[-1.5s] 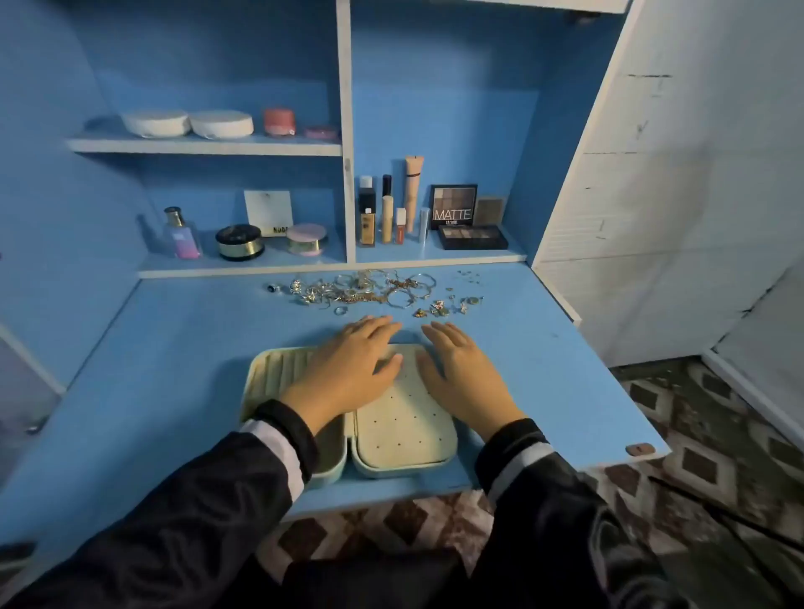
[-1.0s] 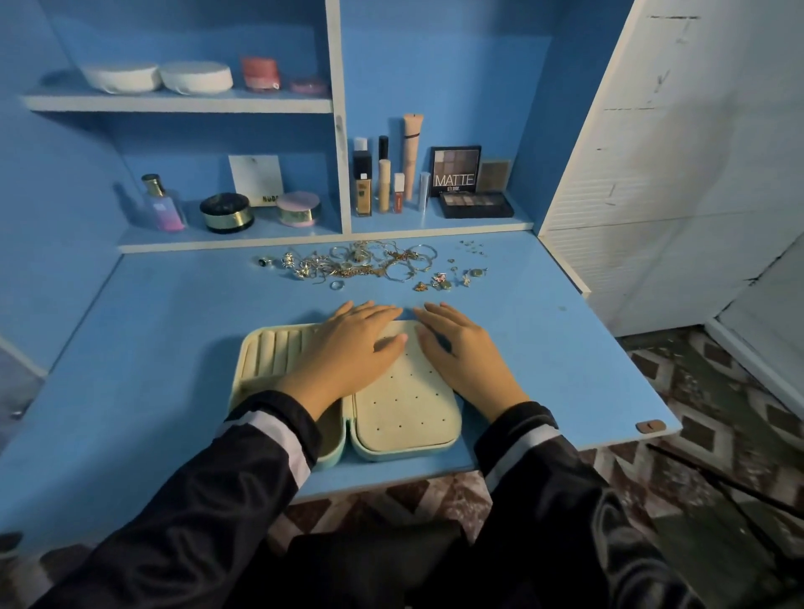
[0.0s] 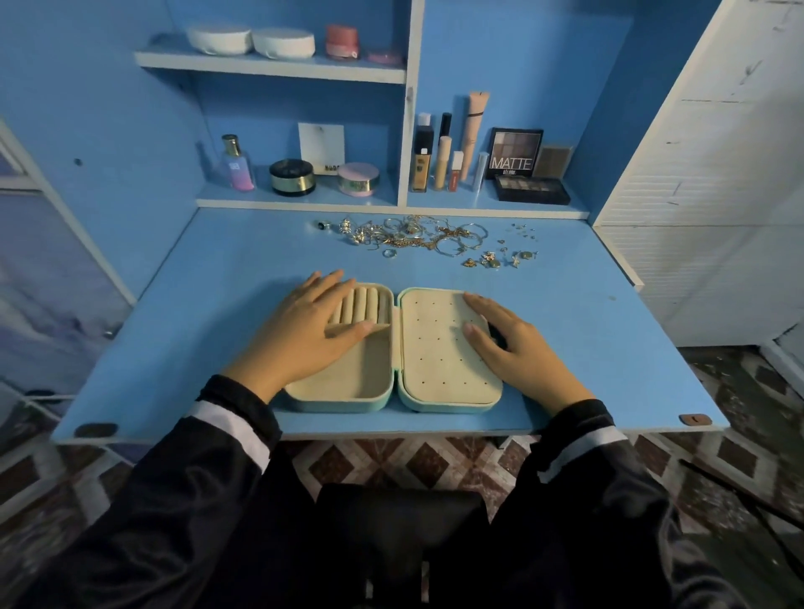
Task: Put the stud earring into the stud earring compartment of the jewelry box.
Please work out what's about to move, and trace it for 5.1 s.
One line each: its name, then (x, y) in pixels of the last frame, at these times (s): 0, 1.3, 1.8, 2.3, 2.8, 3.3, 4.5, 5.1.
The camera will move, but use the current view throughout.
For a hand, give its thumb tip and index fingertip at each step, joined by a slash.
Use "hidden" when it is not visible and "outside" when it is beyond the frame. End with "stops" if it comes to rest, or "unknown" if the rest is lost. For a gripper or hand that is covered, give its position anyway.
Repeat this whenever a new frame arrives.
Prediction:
mint green jewelry box: (394, 348) (419, 308) stops
left hand: (366, 321)/(355, 274) (391, 277)/(373, 245) (441, 277)/(424, 247) (441, 278)/(435, 246) (490, 253)/(499, 245) (499, 257)/(505, 256) (500, 242)/(503, 244) (499, 240)/(505, 231)
right hand: (466, 326)/(466, 293) (482, 291)/(483, 264) (494, 291)/(489, 270) (496, 286)/(490, 266) (547, 255)/(544, 244) (543, 238)/(540, 234) (541, 240)/(537, 240) (540, 239)/(534, 238)

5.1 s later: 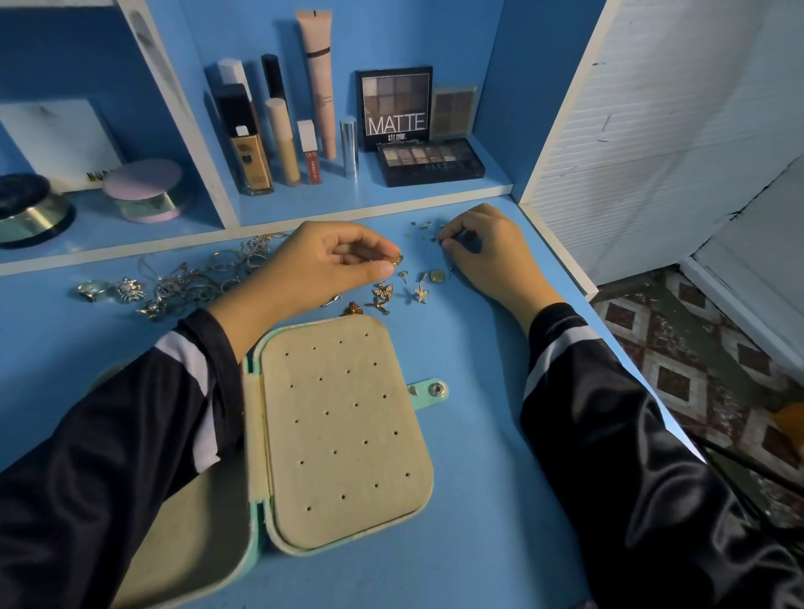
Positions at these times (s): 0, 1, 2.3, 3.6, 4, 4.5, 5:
mint green jewelry box: (256, 450) (256, 450) (256, 450) (248, 465) (246, 465) (239, 469) (225, 475)
green stone stud earring: (397, 260) (387, 256) (352, 335) (339, 312) (334, 306) (316, 295) (253, 299)
tiny earring back: (438, 241) (442, 244) (379, 359) (349, 350) (340, 351) (315, 324) (226, 326)
left hand: (389, 270)/(396, 253) (383, 257)/(390, 249) (346, 337)/(350, 332) (332, 314)/(337, 305) (325, 306)/(330, 291) (309, 299)/(314, 261) (243, 304)/(248, 254)
right hand: (453, 241)/(444, 239) (456, 244)/(448, 245) (391, 328)/(394, 324) (380, 313)/(379, 302) (377, 312)/(375, 300) (362, 290)/(363, 279) (305, 286)/(306, 279)

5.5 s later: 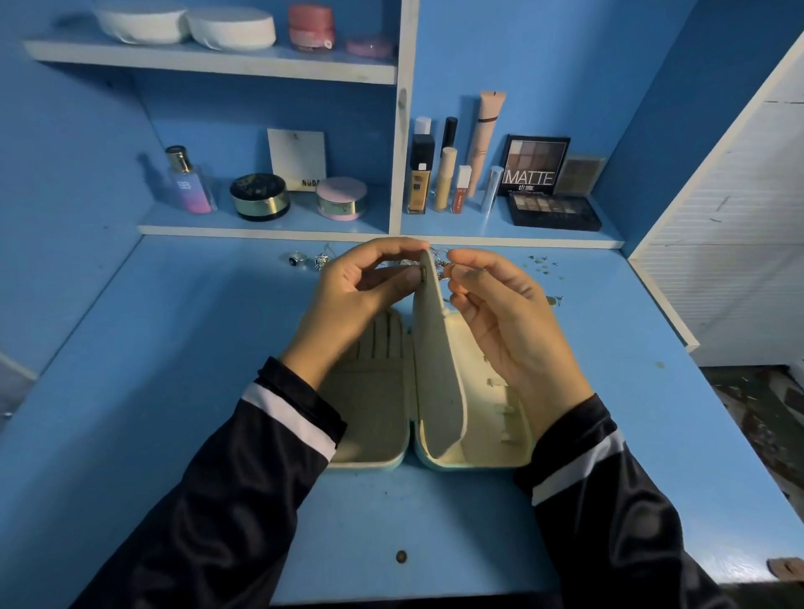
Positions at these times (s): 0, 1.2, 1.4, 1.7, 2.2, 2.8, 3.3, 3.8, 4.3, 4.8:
right hand: (452, 273)/(450, 260) (439, 281)/(439, 269) (438, 280)/(437, 269) (439, 282)/(434, 269) (442, 280)/(435, 269) (440, 282)/(432, 269) (437, 280)/(430, 267) (431, 279)/(433, 270) stops

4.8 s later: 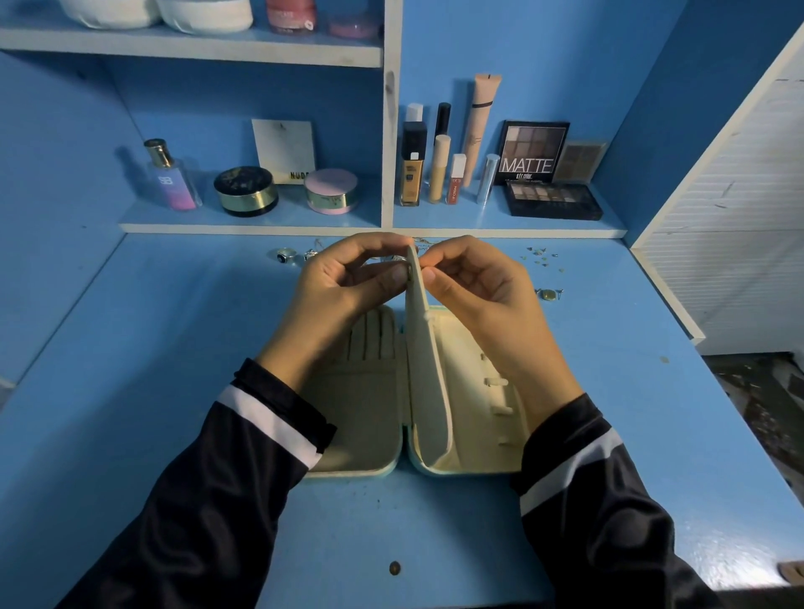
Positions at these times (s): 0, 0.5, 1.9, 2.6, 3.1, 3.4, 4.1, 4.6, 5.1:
green stone stud earring: (408, 270) (409, 270) (494, 316) stops
small metal stud earring: hidden hidden hidden hidden hidden hidden (520, 291) (526, 279) (520, 274)
tiny earring back: hidden hidden hidden hidden hidden hidden (560, 270) (563, 265) (576, 265)
left hand: (407, 271)/(416, 240) (408, 272)/(416, 240) (482, 318)/(479, 270) (487, 342)/(488, 298) (502, 283)/(507, 276) (517, 279)/(524, 277) (519, 282)/(525, 280) (520, 274)/(524, 277) (512, 270)/(513, 273)
right hand: (422, 272)/(419, 266) (422, 274)/(420, 267) (516, 305)/(499, 282) (507, 341)/(497, 318) (568, 293)/(563, 286) (578, 275)/(574, 269) (572, 272)/(564, 270) (573, 269)/(568, 272) (582, 266)/(579, 269)

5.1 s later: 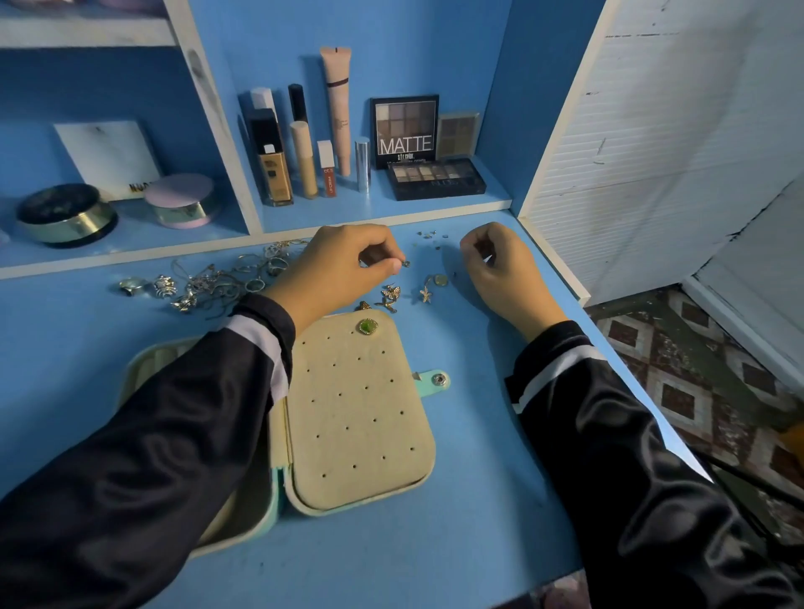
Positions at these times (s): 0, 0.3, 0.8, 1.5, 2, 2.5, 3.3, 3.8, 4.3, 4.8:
mint green jewelry box: (279, 426) (279, 426) (279, 426) (280, 422) (277, 428) (276, 430) (276, 430) (274, 429) (269, 433) (260, 434)
small metal stud earring: (404, 264) (395, 274) (360, 310) (360, 344) (366, 338) (372, 336) (373, 335) (371, 333) (353, 318) (310, 313)
tiny earring back: (462, 245) (450, 264) (403, 325) (402, 328) (400, 318) (399, 318) (398, 319) (398, 319) (379, 304) (331, 288)
left hand: (395, 261)/(398, 264) (390, 277)/(392, 272) (354, 315)/(358, 303) (354, 346)/(362, 335) (364, 341)/(370, 327) (367, 339)/(374, 325) (364, 336)/(373, 321) (363, 332)/(373, 318) (343, 319)/(343, 268) (302, 319)/(301, 250)
right hand: (468, 244)/(465, 249) (456, 262)/(453, 268) (413, 328)/(408, 333) (408, 329)/(401, 331) (405, 321)/(402, 324) (405, 321)/(400, 322) (405, 324)/(399, 325) (404, 323)/(398, 326) (388, 309)/(381, 311) (341, 289)/(335, 291)

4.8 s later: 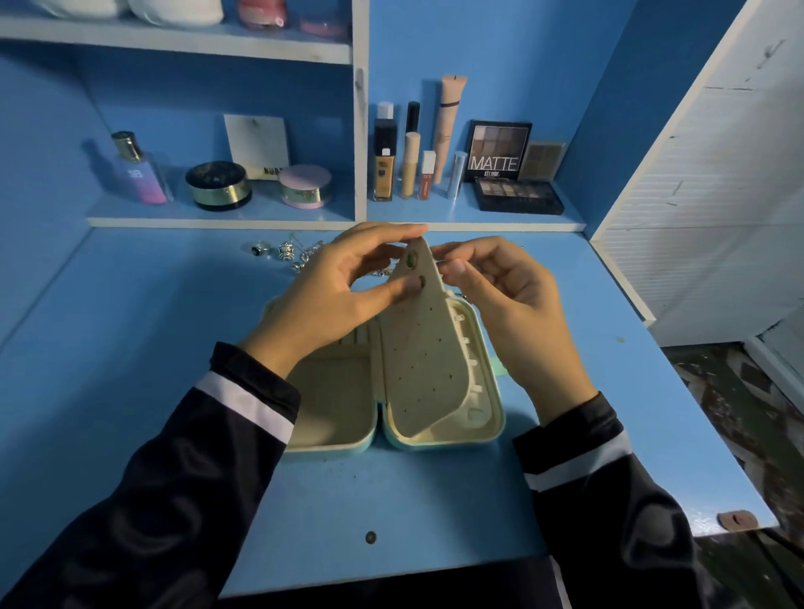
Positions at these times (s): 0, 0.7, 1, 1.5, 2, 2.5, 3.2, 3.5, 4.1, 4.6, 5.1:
small metal stud earring: (422, 283) (387, 281) stops
tiny earring back: (446, 264) (415, 261) (415, 266) (417, 265) (403, 273) (396, 278) stops
left hand: (416, 286)/(422, 232) (382, 280)/(381, 228) (383, 283)/(378, 230) (386, 285)/(380, 231) (380, 281)/(379, 227) (376, 279)/(373, 228) stops
right hand: (454, 266)/(447, 267) (416, 266)/(410, 259) (416, 269)/(415, 262) (418, 271)/(420, 262) (408, 279)/(415, 267) (398, 285)/(407, 275) (396, 288)/(399, 275) (397, 287)/(397, 277) (398, 287)/(398, 275) (398, 284)/(399, 279) (396, 284)/(392, 276)

